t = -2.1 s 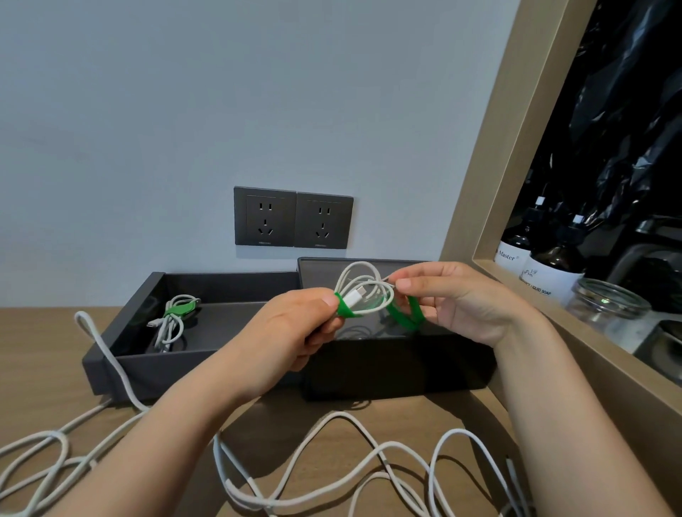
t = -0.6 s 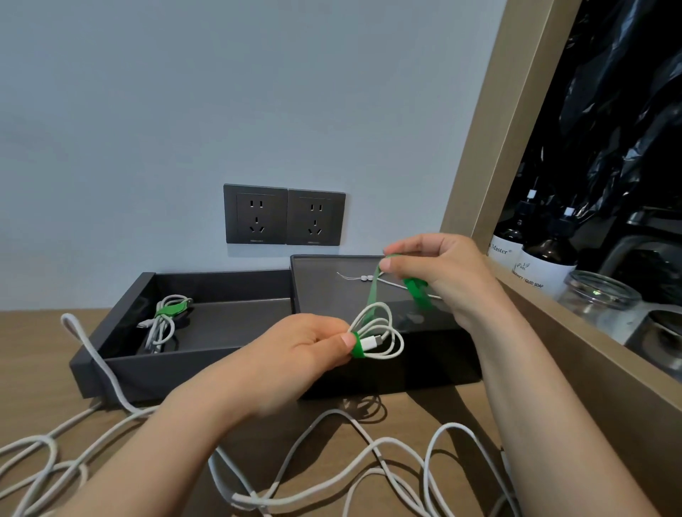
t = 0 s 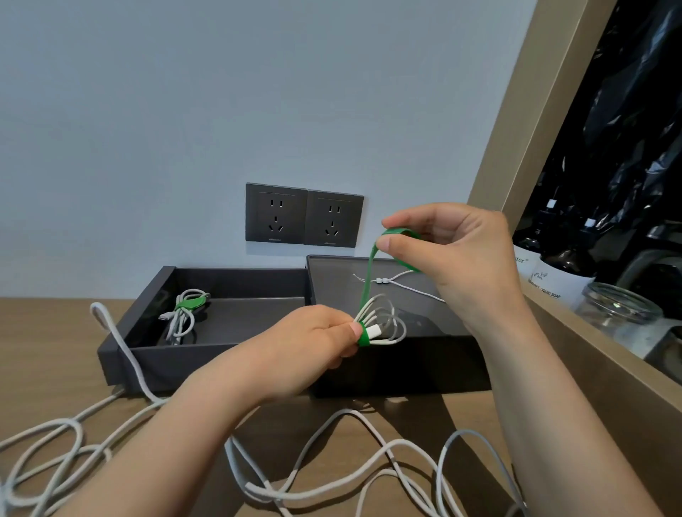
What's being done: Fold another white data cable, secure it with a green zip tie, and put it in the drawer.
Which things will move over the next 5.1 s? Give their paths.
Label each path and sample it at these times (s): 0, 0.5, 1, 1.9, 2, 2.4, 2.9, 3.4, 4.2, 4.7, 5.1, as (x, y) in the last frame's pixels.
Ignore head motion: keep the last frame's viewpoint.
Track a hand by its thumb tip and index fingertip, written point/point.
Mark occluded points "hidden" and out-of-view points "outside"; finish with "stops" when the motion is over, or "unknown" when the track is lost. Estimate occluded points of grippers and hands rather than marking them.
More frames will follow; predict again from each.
coiled white data cable: (369, 330) (329, 286) (304, 252) (301, 251) (301, 249) (301, 248) (305, 250) (316, 249) (324, 250) (317, 253) (317, 251)
green cable tie strap: (373, 256) (358, 263) (330, 277) (329, 269) (333, 268) (336, 270) (333, 261) (339, 259) (349, 254) (335, 256) (336, 253)
left hand: (361, 320)/(344, 358) (321, 288)/(314, 317) (296, 261)/(296, 280) (296, 244)/(295, 274) (299, 244)/(296, 274) (294, 239)/(301, 264) (302, 241)/(317, 251) (315, 238)/(329, 248) (328, 250)/(336, 251) (315, 247)/(349, 256) (314, 244)/(351, 257)
right hand: (374, 241)/(385, 223) (358, 265)/(362, 249) (345, 293)/(343, 289) (355, 285)/(349, 281) (358, 284)/(352, 280) (364, 283)/(357, 278) (367, 282)/(356, 280) (371, 278)/(359, 277) (375, 268)/(367, 264) (373, 267)/(364, 267) (371, 255)/(369, 272)

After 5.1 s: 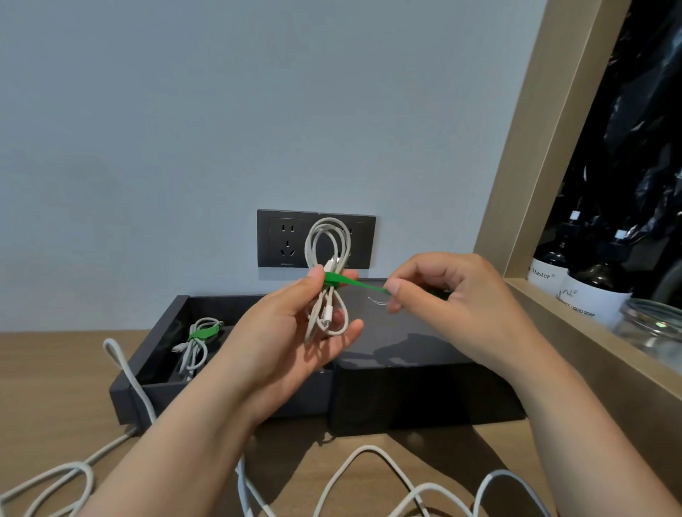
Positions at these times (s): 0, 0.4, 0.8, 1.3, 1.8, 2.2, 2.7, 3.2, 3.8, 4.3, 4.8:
coiled white data cable: (329, 278) (337, 278) (333, 285) (339, 297) (354, 306) (346, 303) (348, 297) (353, 296) (347, 293) (352, 286) (347, 289)
green cable tie strap: (350, 280) (356, 279) (356, 285) (360, 294) (361, 303) (355, 302) (356, 294) (355, 294) (345, 290) (352, 283) (345, 289)
left hand: (326, 271)/(365, 283) (333, 272)/(351, 280) (334, 279)/(347, 292) (344, 300)/(359, 293) (352, 305)/(365, 302) (338, 298)/(359, 297) (340, 293)/(362, 292) (340, 293)/(354, 285) (343, 295)/(352, 281) (341, 293)/(358, 287) (350, 296)/(363, 285)
right hand: (386, 280)/(385, 299) (379, 274)/(377, 291) (374, 278)/(372, 293) (375, 284)/(372, 297) (366, 289)/(367, 297) (368, 293)/(375, 316) (368, 284)/(368, 292) (366, 285)/(365, 290) (356, 283)/(354, 286) (366, 282)/(353, 282) (354, 292)/(356, 283)

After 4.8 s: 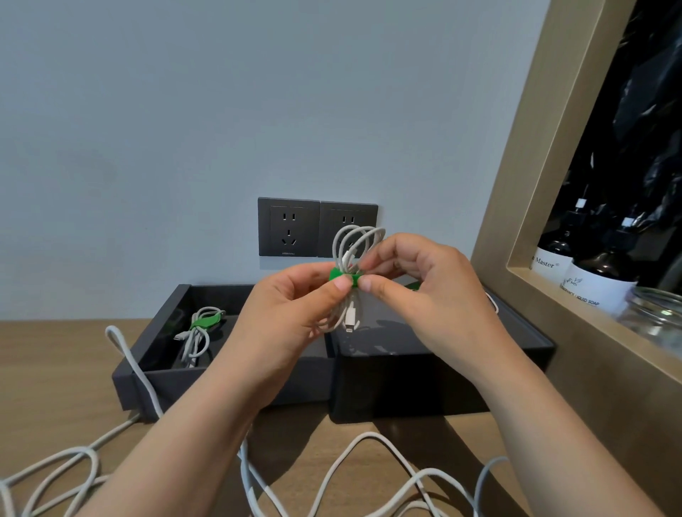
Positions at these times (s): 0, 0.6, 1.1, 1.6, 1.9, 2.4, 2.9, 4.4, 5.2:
coiled white data cable: (350, 276) (347, 261) (350, 263) (342, 263) (351, 265) (347, 261) (358, 263) (352, 262) (353, 257)
green cable tie strap: (347, 276) (354, 263) (355, 266) (354, 266) (357, 269) (355, 265) (359, 264) (357, 262) (358, 258)
left hand: (352, 283)/(365, 272) (336, 267)/(347, 260) (339, 268)/(360, 267) (347, 272)/(350, 259) (346, 278)/(355, 265) (342, 272)/(344, 260) (348, 271)/(366, 257) (343, 269)/(355, 262) (337, 263)/(363, 258)
right hand: (357, 279)/(358, 270) (370, 263)/(362, 263) (370, 264)/(369, 269) (375, 263)/(366, 269) (371, 269)/(368, 272) (375, 266)/(375, 268) (368, 265)/(368, 266) (377, 260)/(376, 261) (375, 259)/(370, 258)

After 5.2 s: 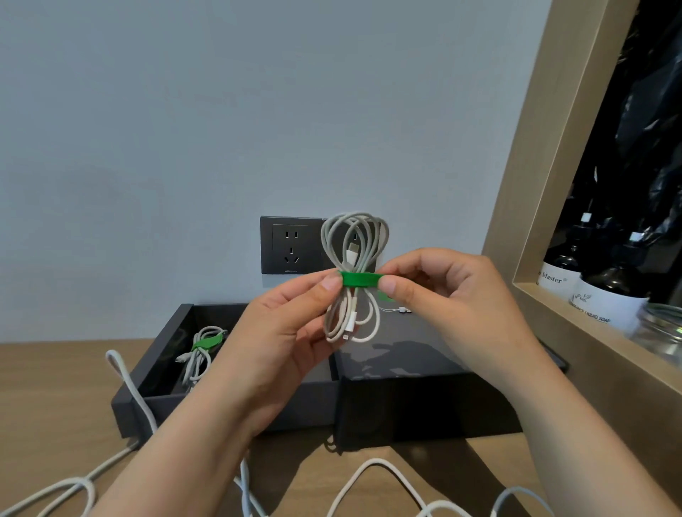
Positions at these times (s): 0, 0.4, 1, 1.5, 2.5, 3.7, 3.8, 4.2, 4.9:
left hand: (339, 286)/(366, 280) (351, 287)/(370, 291) (346, 287)/(374, 296) (341, 285)/(358, 280) (352, 292)/(358, 275) (338, 284)/(361, 286) (344, 280)/(366, 288) (345, 279)/(367, 295) (345, 293)/(369, 293)
right hand: (378, 280)/(373, 279) (374, 284)/(374, 285) (380, 280)/(376, 282) (376, 281)/(372, 285) (384, 275)/(384, 285) (389, 275)/(391, 286) (387, 278)/(390, 289) (379, 283)/(379, 292) (371, 288)/(368, 289)

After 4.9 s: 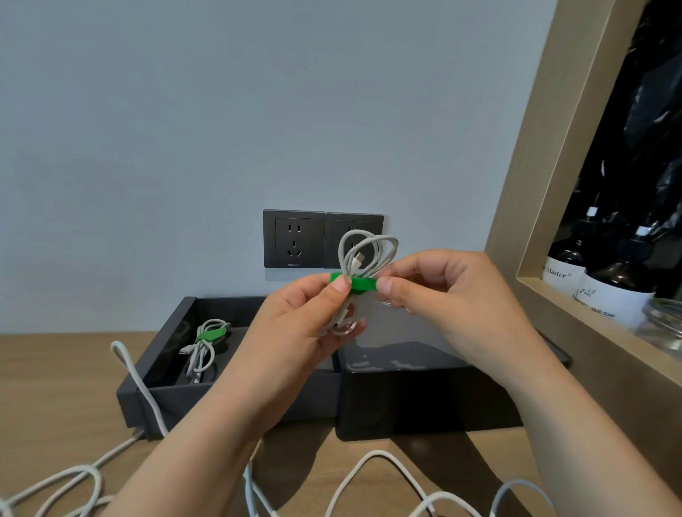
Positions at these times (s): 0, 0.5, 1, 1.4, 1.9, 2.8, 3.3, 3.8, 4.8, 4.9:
coiled white data cable: (356, 280) (360, 279) (352, 280) (298, 285) (256, 332) (262, 337) (262, 337) (255, 342) (269, 339) (265, 328)
green cable tie strap: (358, 282) (361, 283) (349, 284) (298, 292) (252, 335) (249, 337) (247, 338) (249, 338) (267, 339) (264, 328)
left hand: (348, 286)/(372, 286) (348, 281)/(370, 284) (359, 291)/(375, 285) (313, 289)/(312, 299) (260, 334)/(244, 324) (290, 333)/(281, 313) (233, 347)/(218, 345) (238, 337)/(230, 324) (241, 346)/(251, 345) (237, 343)/(249, 338)
right hand: (374, 281)/(371, 282) (371, 281)/(375, 278) (368, 287)/(372, 280) (378, 289)/(378, 292) (353, 322)/(350, 332) (413, 376)/(414, 384) (298, 331)/(294, 342) (255, 338)/(261, 339) (284, 331)/(283, 331) (276, 330)/(280, 330)

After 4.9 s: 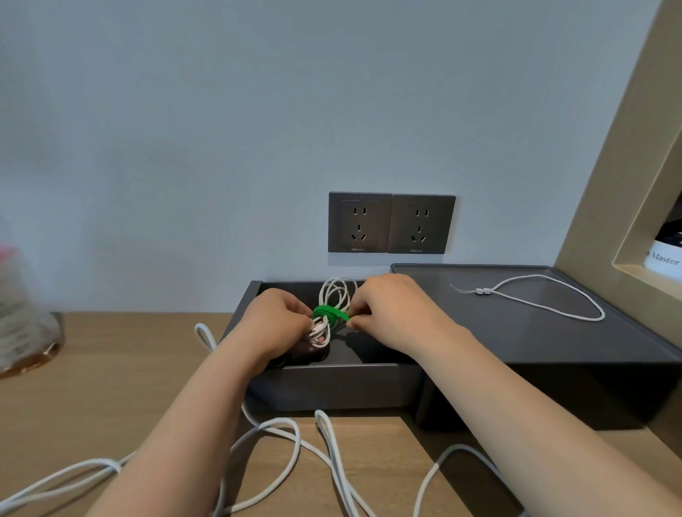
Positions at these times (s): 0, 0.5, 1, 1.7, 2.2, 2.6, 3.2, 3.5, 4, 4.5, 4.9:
coiled white data cable: (330, 313) (334, 287) (326, 287) (326, 277) (329, 277) (332, 276) (333, 275) (331, 277) (321, 308) (324, 321) (330, 330)
green cable tie strap: (330, 313) (333, 288) (331, 287) (332, 276) (334, 277) (337, 277) (336, 276) (336, 278) (318, 314) (319, 324) (328, 333)
left hand: (305, 327)/(318, 323) (319, 307)/(330, 303) (325, 281)/(332, 300) (323, 270)/(333, 286) (334, 275)/(348, 284) (332, 274)/(350, 281) (331, 274)/(351, 281) (330, 275)/(349, 280) (323, 303)/(308, 303) (331, 317)/(309, 316) (317, 347)/(324, 320)
right hand: (343, 315)/(346, 316) (339, 298)/(337, 298) (337, 291)/(330, 291) (342, 277)/(341, 274) (342, 275)/(345, 277) (344, 271)/(345, 278) (344, 275)/(344, 277) (348, 277)/(345, 278) (365, 268)/(360, 281) stops

